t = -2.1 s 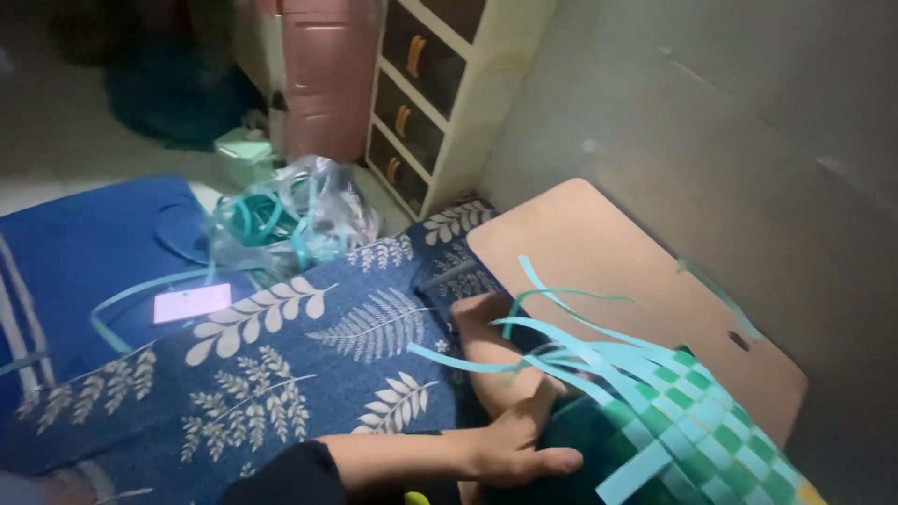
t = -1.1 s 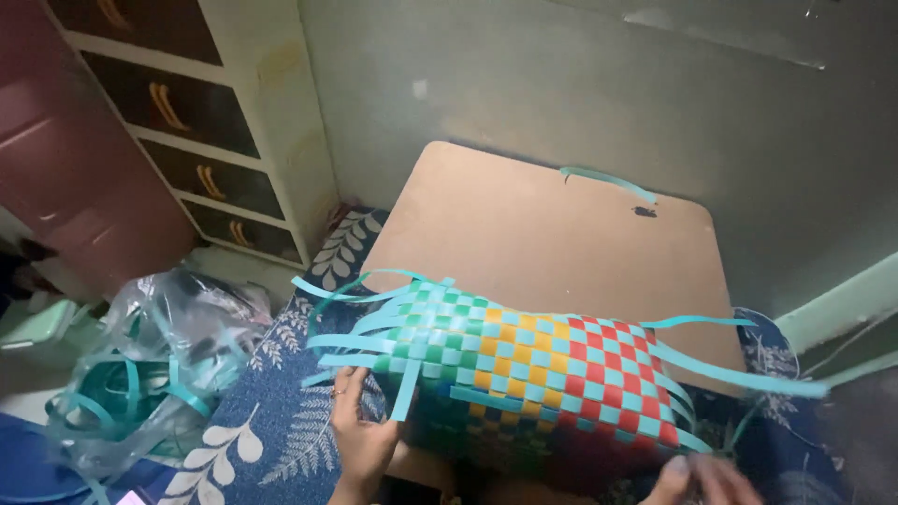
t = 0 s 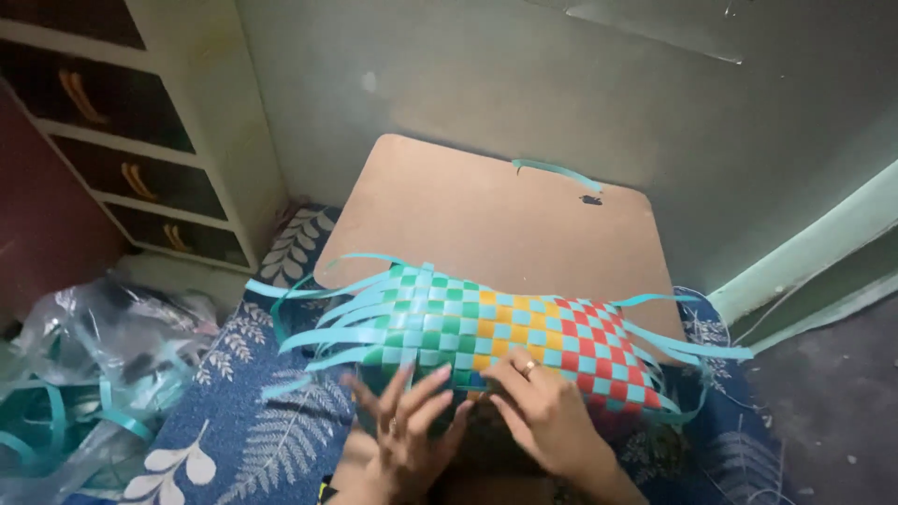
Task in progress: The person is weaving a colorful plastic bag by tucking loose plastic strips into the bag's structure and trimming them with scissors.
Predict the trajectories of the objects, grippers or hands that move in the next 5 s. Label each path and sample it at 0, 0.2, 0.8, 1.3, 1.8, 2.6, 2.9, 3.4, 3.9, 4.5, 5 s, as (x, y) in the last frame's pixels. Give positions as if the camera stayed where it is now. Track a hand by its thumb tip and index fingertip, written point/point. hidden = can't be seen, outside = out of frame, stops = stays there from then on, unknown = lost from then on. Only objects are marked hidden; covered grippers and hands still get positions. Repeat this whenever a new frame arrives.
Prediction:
multicolored woven plastic bag: (508, 351) (505, 345) (512, 351) (516, 354) (510, 349) (493, 338) (493, 339) (491, 330) (492, 329) (491, 325) (483, 313)
turquoise plastic weaving strip: (474, 382) (481, 376) (508, 420) (525, 397) (517, 379) (504, 369) (497, 358) (498, 331) (500, 333) (496, 328) (473, 311)
left hand: (467, 403)/(447, 398) (477, 446)/(472, 437) (492, 403)/(495, 393) (512, 423)/(486, 396) (506, 417)/(487, 390) (491, 409)/(475, 382) (492, 408)/(476, 383) (475, 403)/(473, 379) (460, 313)/(447, 281) (454, 303)/(444, 278) (444, 301)/(436, 272)
right hand: (490, 392)/(484, 374) (499, 386)/(493, 386) (489, 448)/(481, 437) (528, 405)/(530, 418) (526, 382)/(528, 400) (489, 364)/(509, 364) (507, 363)/(511, 365) (504, 325)/(508, 335) (510, 332)/(510, 339) (505, 330)/(505, 337) (474, 308)/(478, 314)

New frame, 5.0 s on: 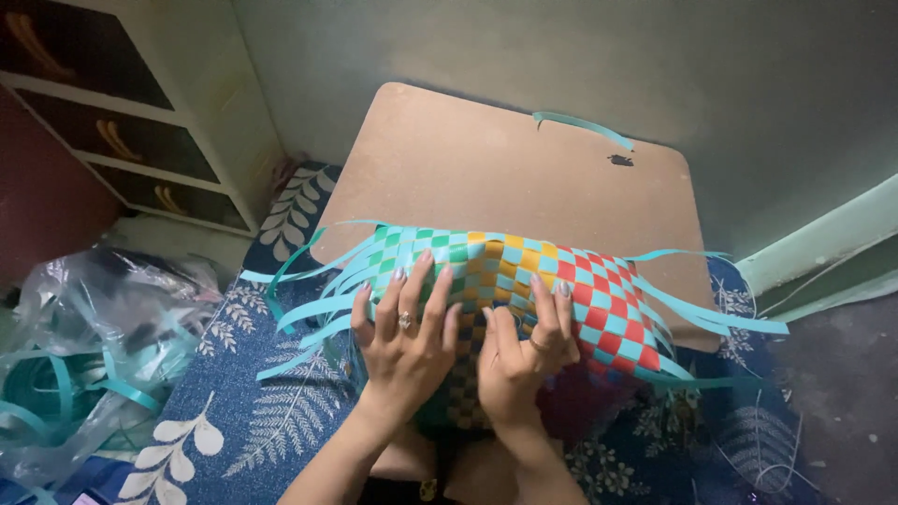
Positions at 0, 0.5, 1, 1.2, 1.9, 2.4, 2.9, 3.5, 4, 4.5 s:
multicolored woven plastic bag: (502, 316) (514, 349) (519, 352) (523, 351) (522, 353) (518, 355) (515, 364) (512, 370) (511, 393) (539, 382)
turquoise plastic weaving strip: (490, 313) (513, 358) (517, 368) (517, 367) (516, 369) (518, 373) (500, 398) (426, 404) (455, 500) (512, 413)
left hand: (456, 302)/(447, 268) (463, 342)/(473, 337) (462, 347)/(471, 344) (468, 349)/(478, 346) (477, 345)/(484, 330) (484, 351)/(488, 343) (442, 396)/(439, 416) (362, 411)/(354, 419) outside (443, 408)/(434, 382)
right hand: (491, 307)/(496, 313) (554, 361)/(558, 359) (555, 368)/(558, 368) (552, 368)/(559, 369) (549, 368)/(555, 368) (542, 367)/(549, 368) (571, 394)/(566, 387) (568, 396)/(571, 396) outside/(442, 475) (529, 429)/(527, 450)

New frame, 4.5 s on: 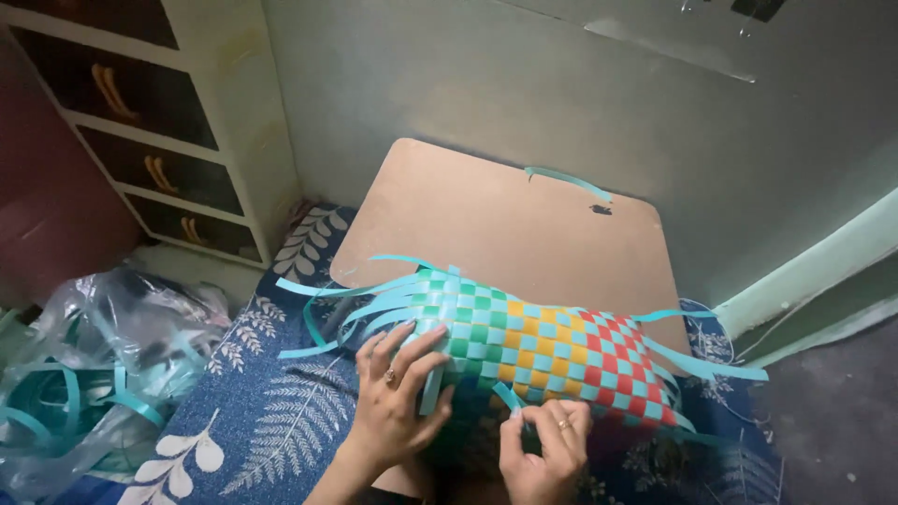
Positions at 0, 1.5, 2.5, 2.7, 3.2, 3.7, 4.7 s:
multicolored woven plastic bag: (530, 368) (514, 368) (513, 361) (509, 360) (507, 361) (502, 359) (512, 355)
turquoise plastic weaving strip: (508, 397) (491, 398) (483, 382) (478, 377) (477, 379) (470, 364) (478, 366)
left hand: (452, 387)/(446, 362) (446, 371)/(430, 368) (434, 362)/(426, 359) (432, 358)/(423, 355) (435, 361)/(420, 357) (434, 360)/(420, 349) (461, 364)/(445, 358)
right hand: (522, 410)/(520, 429) (502, 395)/(505, 414) (485, 387)/(489, 387) (481, 375)/(483, 377) (482, 380)/(480, 383) (469, 364)/(478, 364) (484, 376)/(487, 379)

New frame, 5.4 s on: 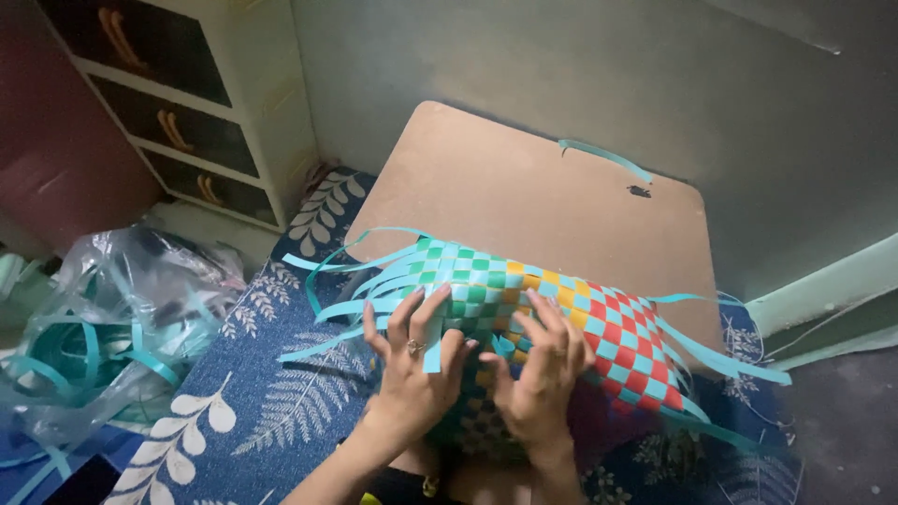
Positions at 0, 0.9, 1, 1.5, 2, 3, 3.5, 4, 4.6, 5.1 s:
multicolored woven plastic bag: (530, 344) (538, 359) (538, 357) (539, 370) (560, 365) (557, 375) (553, 370) (552, 364) (539, 350) (549, 356)
turquoise plastic weaving strip: (501, 345) (457, 369) (454, 367) (440, 409) (388, 419) (483, 397) (478, 377) (480, 364) (468, 339) (494, 369)
left hand: (466, 338)/(458, 347) (418, 392)/(403, 408) (417, 393)/(408, 404) (449, 411)/(422, 374) (434, 403)/(455, 337) (446, 347)/(413, 315) (437, 344)/(452, 332) (440, 335)/(446, 318) (433, 322)/(441, 301) (447, 364)/(446, 355)
right hand: (489, 356)/(513, 322) (501, 369)/(504, 348) (487, 379)/(487, 353) (458, 399)/(459, 400) (443, 401)/(440, 408) (493, 404)/(489, 437) (482, 377)/(488, 389) (484, 363)/(487, 372) (469, 336)/(473, 345) (482, 371)/(496, 363)

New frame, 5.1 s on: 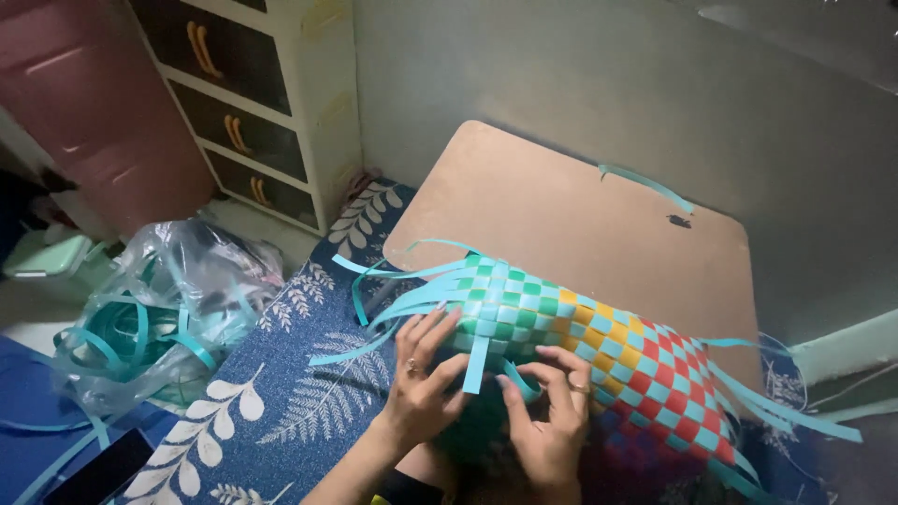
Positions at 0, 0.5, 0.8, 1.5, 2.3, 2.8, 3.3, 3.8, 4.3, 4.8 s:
multicolored woven plastic bag: (572, 370) (576, 375) (576, 377) (577, 382) (563, 379) (558, 361) (578, 402) (606, 407) (586, 393) (569, 384)
turquoise plastic weaving strip: (516, 379) (513, 383) (516, 384) (503, 369) (483, 374) (401, 345) (441, 398) (474, 430) (501, 389) (480, 373)
left hand: (470, 369)/(471, 359) (466, 357)/(475, 360) (467, 355)/(473, 357) (472, 360)/(475, 362) (416, 358)/(409, 363) (352, 347)/(344, 350) (431, 409)/(419, 415) (482, 461)/(476, 396) (472, 380)/(468, 350) (475, 325)/(471, 325)
right hand: (505, 379)/(519, 373) (500, 388)/(514, 369) (501, 388)/(516, 368) (505, 370)/(505, 376) (520, 389)/(521, 358) (514, 380)/(521, 348) (460, 449)/(457, 421) (496, 431)/(494, 428) (499, 396)/(501, 408) (482, 382)/(487, 389)

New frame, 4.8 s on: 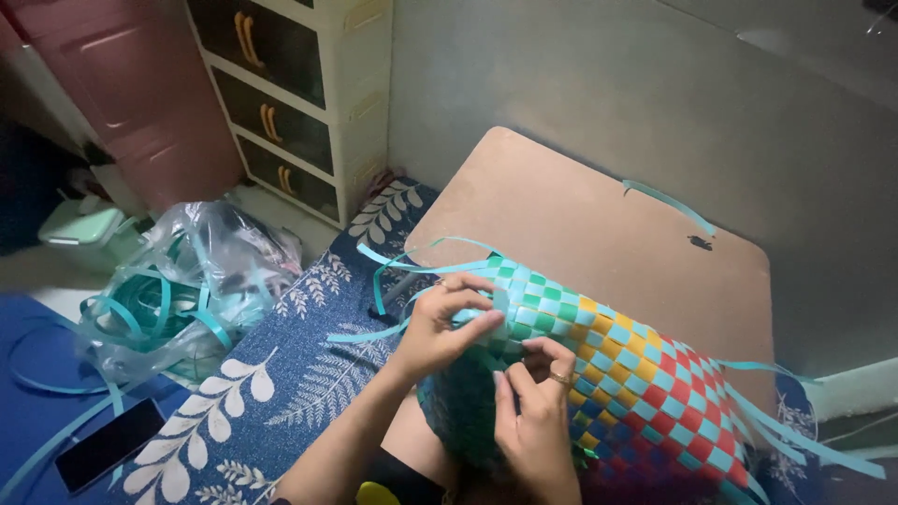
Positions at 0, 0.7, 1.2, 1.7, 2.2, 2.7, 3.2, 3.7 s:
turquoise plastic weaving strip: (498, 368) (503, 364) (486, 346) (505, 373) (503, 375) (490, 370) (510, 368) (442, 376)
left hand: (499, 319)/(495, 318) (498, 313)/(492, 323) (484, 311)/(480, 316) (465, 350)/(445, 351) (470, 362)/(454, 356) (448, 351)/(443, 356) (482, 344)/(465, 360) (416, 344)/(428, 360)
right hand: (499, 376)/(504, 383) (505, 369)/(499, 375) (484, 355)/(482, 359) (492, 382)/(532, 343) (517, 381)/(535, 349) (524, 374)/(531, 349) (523, 379)/(523, 355) (545, 369)/(534, 356)

